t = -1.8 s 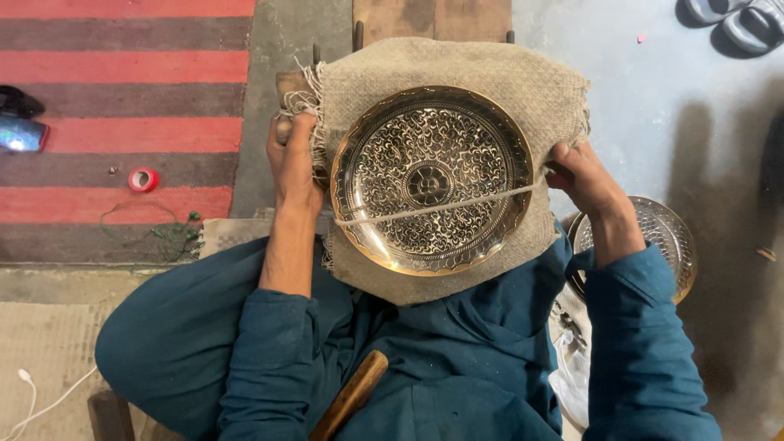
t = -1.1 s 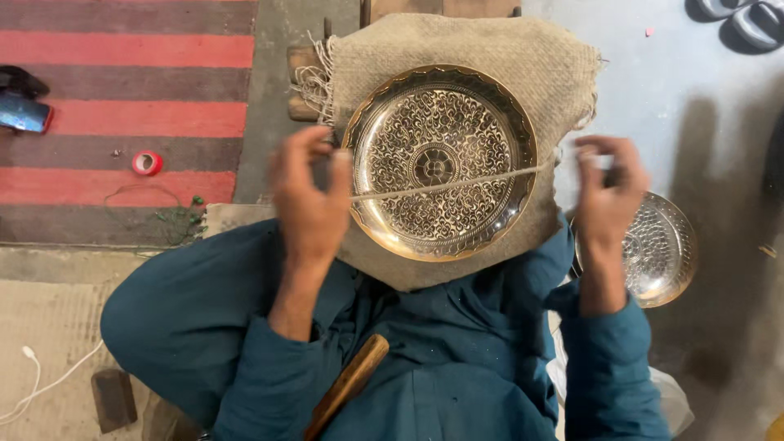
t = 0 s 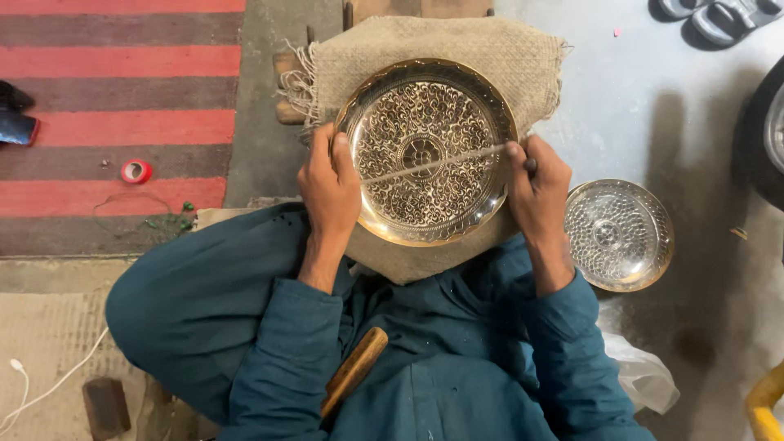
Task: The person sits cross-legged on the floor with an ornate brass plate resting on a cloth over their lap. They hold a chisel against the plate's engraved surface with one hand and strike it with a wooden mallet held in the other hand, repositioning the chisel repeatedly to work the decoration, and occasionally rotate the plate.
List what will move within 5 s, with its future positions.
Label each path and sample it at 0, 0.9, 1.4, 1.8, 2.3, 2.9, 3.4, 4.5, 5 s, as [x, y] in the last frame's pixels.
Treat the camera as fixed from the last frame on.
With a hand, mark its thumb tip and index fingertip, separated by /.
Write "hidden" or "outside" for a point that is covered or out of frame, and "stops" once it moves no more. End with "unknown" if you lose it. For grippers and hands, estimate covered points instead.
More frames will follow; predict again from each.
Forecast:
ornate engraved brass plate: [424, 153] [430, 160] [433, 167] [426, 128] [427, 162] [424, 163] [429, 177] [425, 113] [425, 108]
small metal chisel with red tape: [530, 164] [593, 137] [570, 124] hidden hidden hidden hidden [539, 39] [549, 80]
thin beige cord: [431, 165] [448, 157] [442, 132] [434, 98] [433, 141] [434, 140] [427, 152] stops
left hand: [340, 139]/[339, 132] [350, 175]/[346, 165] [352, 133]/[347, 120] [348, 71]/[348, 57] [351, 108]/[347, 102] [352, 103]/[351, 100] [340, 189]/[322, 175] [353, 154]/[350, 156] [347, 156]/[342, 156]
right hand: [512, 142]/[525, 163] [571, 109]/[566, 129] [532, 115]/[542, 81] [495, 143]/[485, 133] [502, 122]/[480, 122] [477, 127]/[456, 124] [570, 90]/[560, 99] [518, 6]/[529, 28] [516, 174]/[550, 91]

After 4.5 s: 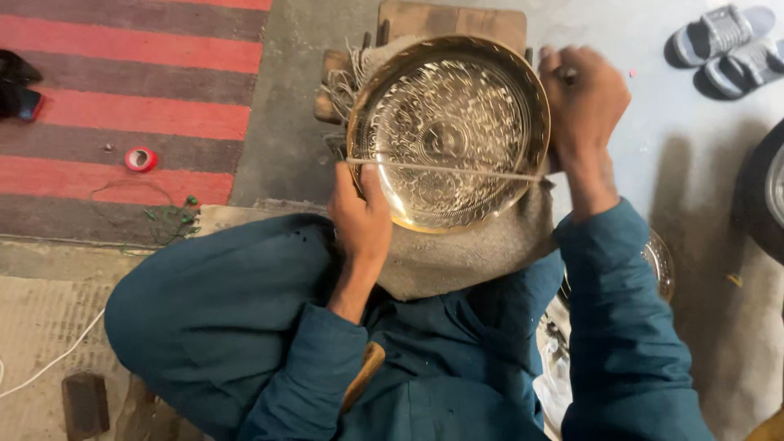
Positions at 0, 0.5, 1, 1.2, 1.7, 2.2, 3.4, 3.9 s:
ornate engraved brass plate: [447, 135] [449, 130] [452, 158] [447, 168] [448, 167] [451, 166] [454, 181] [454, 181]
wooden stick mallet: [359, 377] [359, 377] [359, 377] [359, 377] [359, 377] [359, 377] [359, 377] [330, 397]
small metal chisel with red tape: [566, 75] [572, 115] [579, 156] [581, 172] [570, 171] [559, 170] [618, 163] [530, 219]
thin beige cord: [446, 169] [443, 171] [455, 158] [449, 163] [452, 166] [453, 149] [460, 156] [460, 156]
left hand: [370, 166]/[366, 168] [364, 168]/[358, 167] [366, 181]/[361, 177] [365, 191]/[361, 182] [352, 170]/[353, 160] [359, 159]/[356, 137] [356, 211]/[340, 182] outside/[306, 391]
right hand: [549, 40]/[557, 62] [531, 203]/[574, 127] [561, 161]/[579, 128] [546, 166]/[547, 140] [517, 188]/[543, 121] [533, 150]/[549, 130] [583, 145]/[586, 158] [527, 225]/[531, 219]

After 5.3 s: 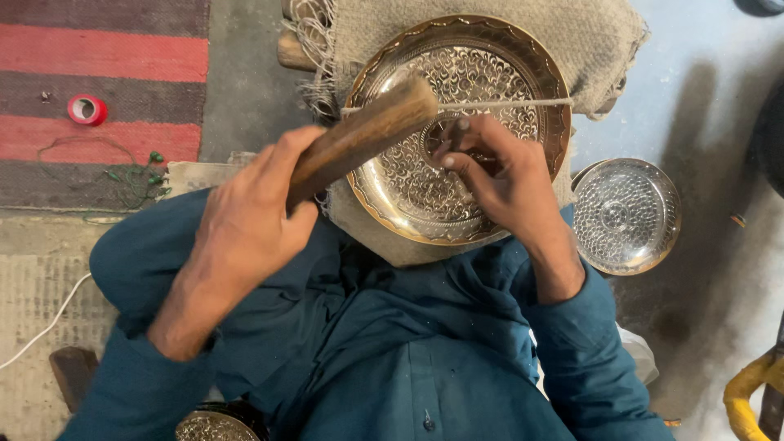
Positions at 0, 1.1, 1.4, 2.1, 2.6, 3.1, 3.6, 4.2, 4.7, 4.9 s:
wooden stick mallet: [328, 157] [325, 132] [347, 107] [344, 91] [334, 118] [337, 121] [360, 110] [371, 103] [351, 122] [352, 121]
left hand: [305, 201]/[314, 130] [305, 131]/[354, 72] [311, 147]/[345, 61] [303, 120]/[349, 67] [299, 158]/[311, 76] [311, 164]/[314, 73] [317, 139]/[352, 49] [332, 143]/[355, 66] [315, 131]/[352, 70] [315, 137]/[349, 65]

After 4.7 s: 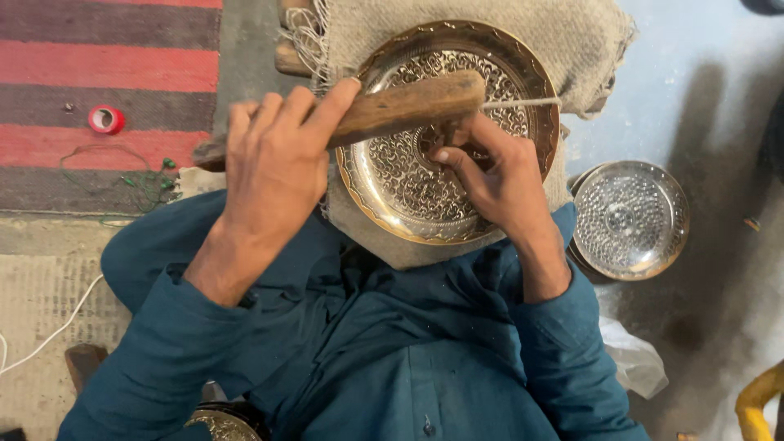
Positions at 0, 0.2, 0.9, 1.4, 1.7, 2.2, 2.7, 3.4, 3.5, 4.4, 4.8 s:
wooden stick mallet: [341, 124] [337, 122] [335, 177] [322, 206] [336, 182] [341, 159] [335, 138] [337, 137] [331, 150] [256, 310] [286, 325]
small metal chisel with red tape: [447, 135] [447, 136] [446, 139] [448, 135] [445, 136] [443, 139] [441, 134] [439, 132] [439, 133] [673, 119] [532, 143]
left hand: [315, 136]/[350, 77] [315, 142]/[346, 72] [333, 217]/[321, 158] [332, 248]/[313, 197] [330, 221]/[320, 153] [319, 187]/[341, 117] [320, 167]/[320, 97] [312, 168]/[332, 103] [313, 167]/[333, 101] [262, 339]/[256, 291] [290, 348]/[279, 308]
right hand: [438, 150]/[453, 142] [439, 153]/[449, 139] [443, 162]/[436, 138] [449, 157]/[448, 135] [444, 156]/[445, 133] [440, 155]/[454, 141] [440, 154]/[444, 140] [437, 155]/[445, 139] [436, 155]/[451, 141] [658, 119]/[677, 115] [523, 161]/[532, 128]

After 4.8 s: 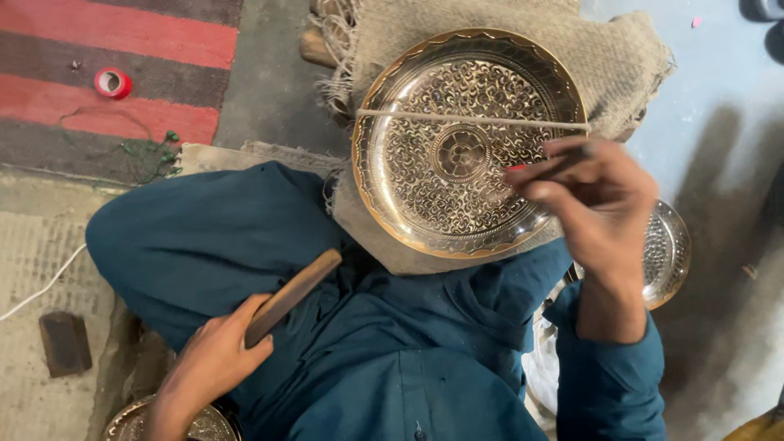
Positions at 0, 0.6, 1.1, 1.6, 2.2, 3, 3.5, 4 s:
wooden stick mallet: [272, 316] [263, 289] [280, 280] [297, 244] [328, 188] [319, 165] [322, 165] [325, 169]
small metal chisel with red tape: [548, 164] [435, 147] [427, 155] [421, 165] stops
left hand: [274, 340]/[267, 298] [281, 309]/[265, 277] [307, 296]/[281, 271] [319, 273]/[295, 235] [309, 226]/[320, 155] [318, 198]/[318, 123] [306, 191]/[315, 120] [307, 201]/[321, 130]
right hand: [535, 181]/[549, 150] [438, 173]/[428, 149] [430, 180]/[424, 161] [423, 188]/[416, 166] [418, 186]/[421, 170] [419, 187]/[415, 169] stops

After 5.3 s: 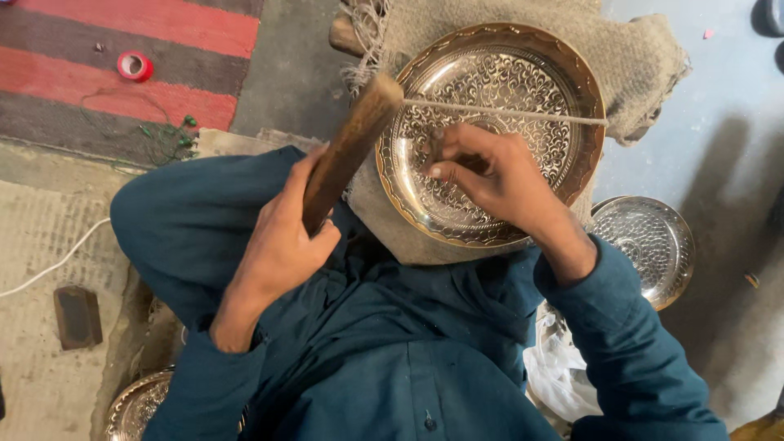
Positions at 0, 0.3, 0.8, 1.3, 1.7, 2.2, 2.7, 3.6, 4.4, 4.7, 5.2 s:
wooden stick mallet: [330, 181] [334, 139] [338, 122] [339, 123] [334, 120] [320, 115] [307, 120] [315, 138] [326, 178] [333, 178] [345, 172]
left hand: [331, 219]/[321, 146] [329, 186]/[316, 100] [314, 172]/[349, 101] [337, 168]/[324, 79] [333, 164]/[318, 76] [330, 159]/[301, 80] [310, 163]/[290, 93] [289, 172]/[302, 98] [332, 224]/[313, 166] [336, 222]/[316, 160] [322, 208]/[333, 136]
right hand: [433, 173]/[438, 158] [432, 173]/[436, 163] [431, 172]/[433, 157] [432, 171]/[426, 157] [431, 171]/[429, 151] [430, 172]/[422, 153] [433, 168]/[426, 150] [434, 173]/[438, 155] [432, 172]/[424, 150] [428, 178]/[420, 153] [430, 177]/[424, 163]

